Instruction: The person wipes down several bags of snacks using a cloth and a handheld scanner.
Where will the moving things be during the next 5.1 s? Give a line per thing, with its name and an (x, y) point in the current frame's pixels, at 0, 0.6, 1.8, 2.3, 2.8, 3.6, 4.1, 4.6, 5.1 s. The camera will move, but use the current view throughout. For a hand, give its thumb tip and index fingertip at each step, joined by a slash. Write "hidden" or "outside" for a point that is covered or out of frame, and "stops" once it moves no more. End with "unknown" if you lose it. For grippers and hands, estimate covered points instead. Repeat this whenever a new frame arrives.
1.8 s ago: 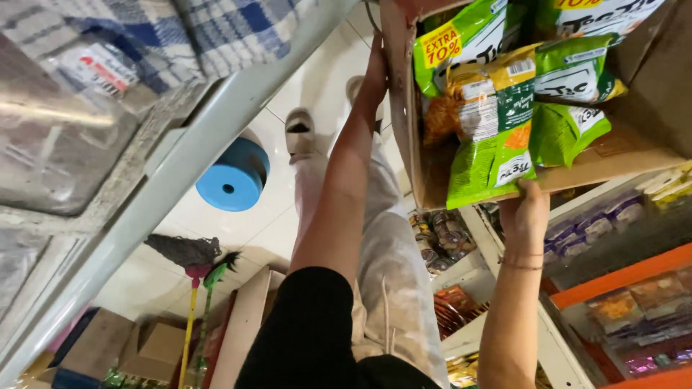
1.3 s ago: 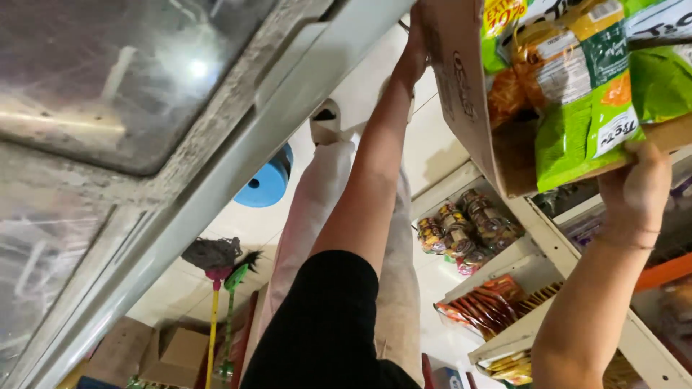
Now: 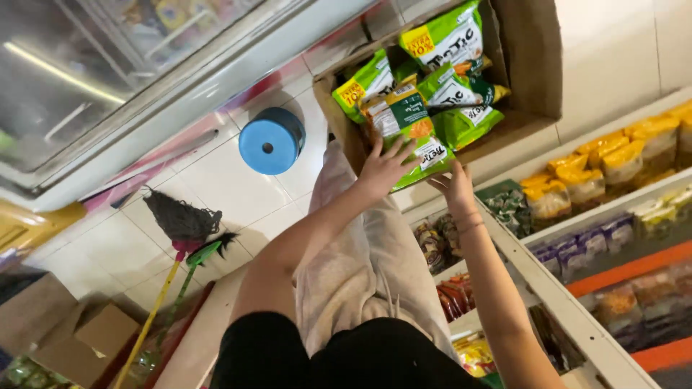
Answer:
cardboard box of snack bags: (443, 92) (427, 106) stops
green Tic Tic snack bag: (409, 132) (439, 167) outside (180, 85) (119, 5) outside outside outside outside
left hand: (402, 166)/(420, 153) (402, 186)/(415, 151) outside outside outside outside outside outside outside
right hand: (453, 160)/(443, 159) (463, 189)/(490, 159) (41, 249)/(22, 147) (178, 100)/(206, 53) (122, 28)/outside outside outside unknown

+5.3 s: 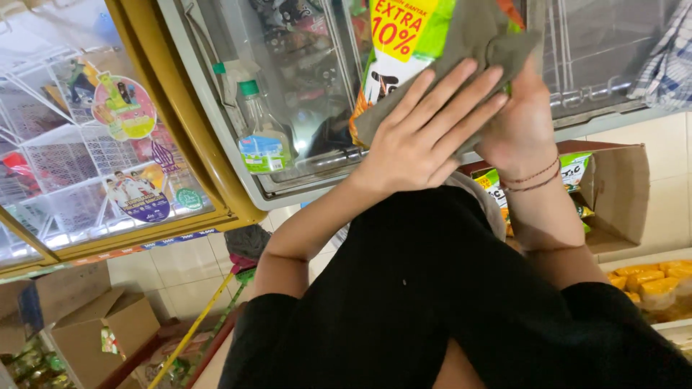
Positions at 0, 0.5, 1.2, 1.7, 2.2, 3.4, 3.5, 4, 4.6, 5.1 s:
green Tic Tic snack bag: (416, 59) (481, 42) (457, 63) (457, 77) (432, 48) (482, 70) (493, 64) (608, 78) (604, 106) (554, 88)
grey-green cloth: (465, 70) (362, 118) (368, 132) (430, 73) (437, 113) (410, 59) (405, 72) (349, 12) (337, 28) (337, 28)
orange checked cloth: (499, 20) (499, 20) (499, 20) (499, 20) (499, 20) (499, 20) (499, 20) (499, 20) (499, 20) outside
black handheld scanner: (453, 4) (453, 4) (453, 4) (453, 4) (453, 4) (453, 4) (453, 4) (453, 4) outside outside
left hand: (453, 143)/(497, 90) (354, 131)/(360, 102) (371, 154)/(388, 141) (440, 99)/(430, 23) (430, 141)/(457, 100) (432, 66)/(401, 7) (421, 69)/(395, 10) (363, 33)/outside (427, 24)/outside (453, 56)/outside
right hand: (527, 44)/(477, 30) (617, 3)/outside (513, 25)/(484, 12) (452, 89)/(453, 45) (516, 6)/(441, 5) (570, 67)/(509, 25) (609, 49)/(541, 17) outside (670, 117)/(631, 83) (636, 90)/(604, 57)

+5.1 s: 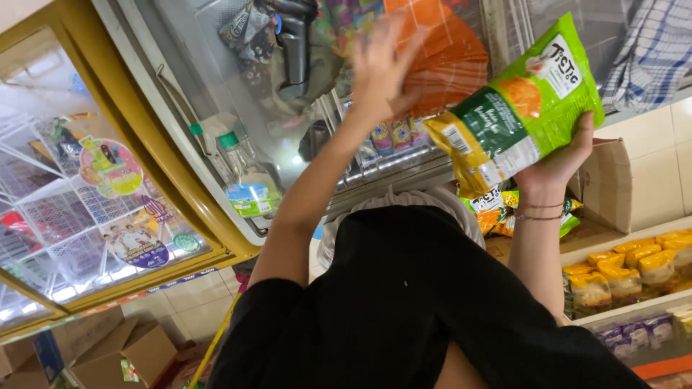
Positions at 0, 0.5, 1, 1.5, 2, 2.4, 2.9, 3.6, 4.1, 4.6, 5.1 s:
green Tic Tic snack bag: (519, 113) (537, 96) (444, 147) (427, 109) (418, 148) (411, 112) (412, 151) (497, 87) (579, 83) (535, 87) (416, 90)
orange checked cloth: (438, 59) (505, 162) outside (289, 252) outside (303, 370) outside outside (424, 102) (418, 221) (418, 221)
left hand: (421, 86)/(421, 18) (484, 176)/(502, 102) (391, 155)/(391, 93) (343, 185)/(311, 143) (364, 272)/(336, 271) (380, 219)/(387, 210) (383, 174)/(328, 105) (436, 189)/(396, 138) (454, 104)/(473, 52) (468, 130)/(515, 152) (373, 150)/(356, 81)
right hand: (595, 113)/(562, 82) (560, 137)/(534, 99) (464, 139)/(437, 100) (549, 96)/(490, 45) (538, 137)/(430, 88) (435, 107)/(414, 72) (385, 158)/(377, 125) (580, 72)/(539, 38) outside/(652, 21) (678, 90)/(644, 25) (540, 67)/(565, 16)

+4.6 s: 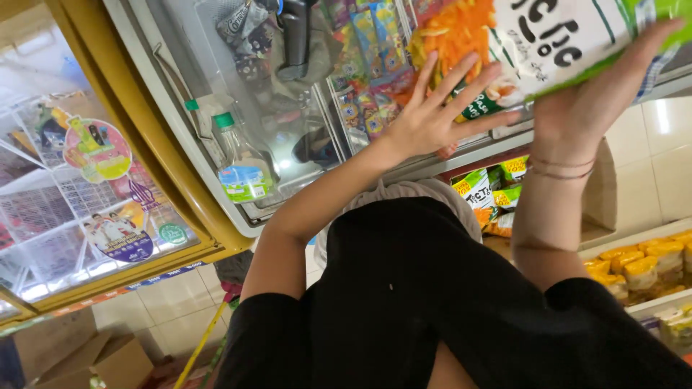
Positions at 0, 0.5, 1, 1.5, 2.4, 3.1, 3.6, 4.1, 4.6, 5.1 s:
green Tic Tic snack bag: (535, 49) (421, 45) (436, 40) (475, 23) outside outside outside outside hidden hidden
black handheld scanner: (294, 32) (294, 32) (297, 4) (353, 87) (297, 48) (297, 48) (297, 48) (297, 48) (307, 37) outside
blue and white checked towel: (662, 65) (662, 65) (662, 65) (662, 65) (662, 65) (662, 65) (662, 65) (662, 65) (650, 27) outside
left hand: (467, 102)/(517, 116) (377, 110)/(362, 41) (321, 26)/outside (354, 141)/(354, 111) (376, 76)/(329, 21) unknown
right hand: (670, 46)/outside (538, 32)/outside (474, 45)/(468, 20) (517, 21)/(507, 2) (461, 63)/(490, 26) unknown

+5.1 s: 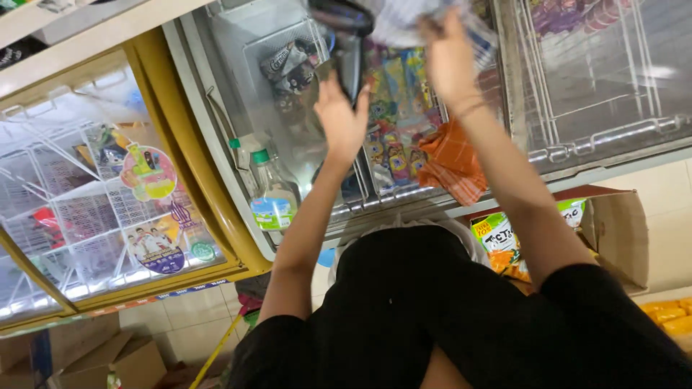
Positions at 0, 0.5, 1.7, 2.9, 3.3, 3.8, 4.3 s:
green Tic Tic snack bag: (564, 284) (564, 284) (567, 272) (672, 377) outside (416, 214) (415, 212)
grey-green cloth: (330, 78) (330, 78) (330, 78) (330, 78) (330, 78) (333, 100) (370, 140)
black handheld scanner: (346, 38) (396, 38) (395, 62) stops
blue and white checked towel: (432, 24) (422, 106) stops
left hand: (366, 87)/(331, 69) (405, 68)/(376, 45) (496, 239)/(499, 226) (543, 306)/(528, 291) (452, 303)/(437, 300) (334, 105)/(323, 81) (357, 169)/(349, 131)
right hand: (434, 50)/(424, 20) (474, 165)/(484, 141) (515, 267)/(514, 264) (671, 377)/(642, 360) (459, 307)/(523, 255) (428, 217)/(442, 191) (441, 204)/(443, 183)

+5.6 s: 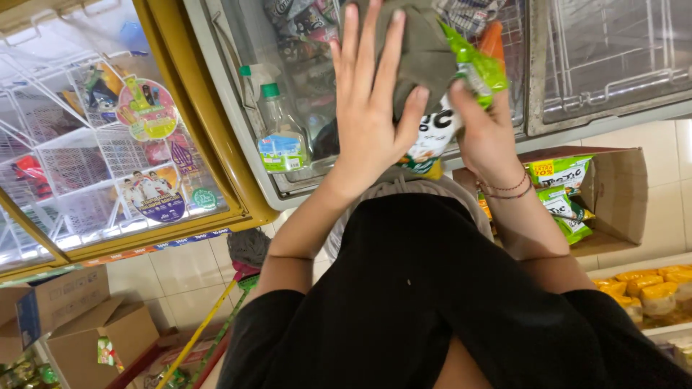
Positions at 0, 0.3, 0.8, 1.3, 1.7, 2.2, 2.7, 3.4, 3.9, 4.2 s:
green Tic Tic snack bag: (446, 103) (423, 81) (432, 60) (441, 60) (452, 71) (433, 99) (454, 78) (433, 67) (472, 76) (505, 69)
grey-green cloth: (411, 54) (448, 64) (434, 114) (383, 147) (394, 147) (402, 65) (424, 69) (430, 78) (406, 61) (388, 110)
left hand: (428, 88)/(418, 25) (431, 102)/(438, 60) (430, 146)/(438, 134) (393, 138)/(371, 101) (396, 161)/(401, 154) (421, 108)/(397, 45) (429, 88)/(412, 33) (450, 138)/(464, 78) (416, 82)/(391, 19) (391, 131)/(387, 86)
right hand: (467, 80)/(478, 44) (450, 87)/(485, 30) (505, 29)/(447, 29) (546, 7)/outside (558, 39)/(473, 21) (423, 114)/(421, 78) (471, 66)/(430, 45) (487, 74)/(454, 42) (521, 62)/(475, 36) (600, 37)/(552, 9)

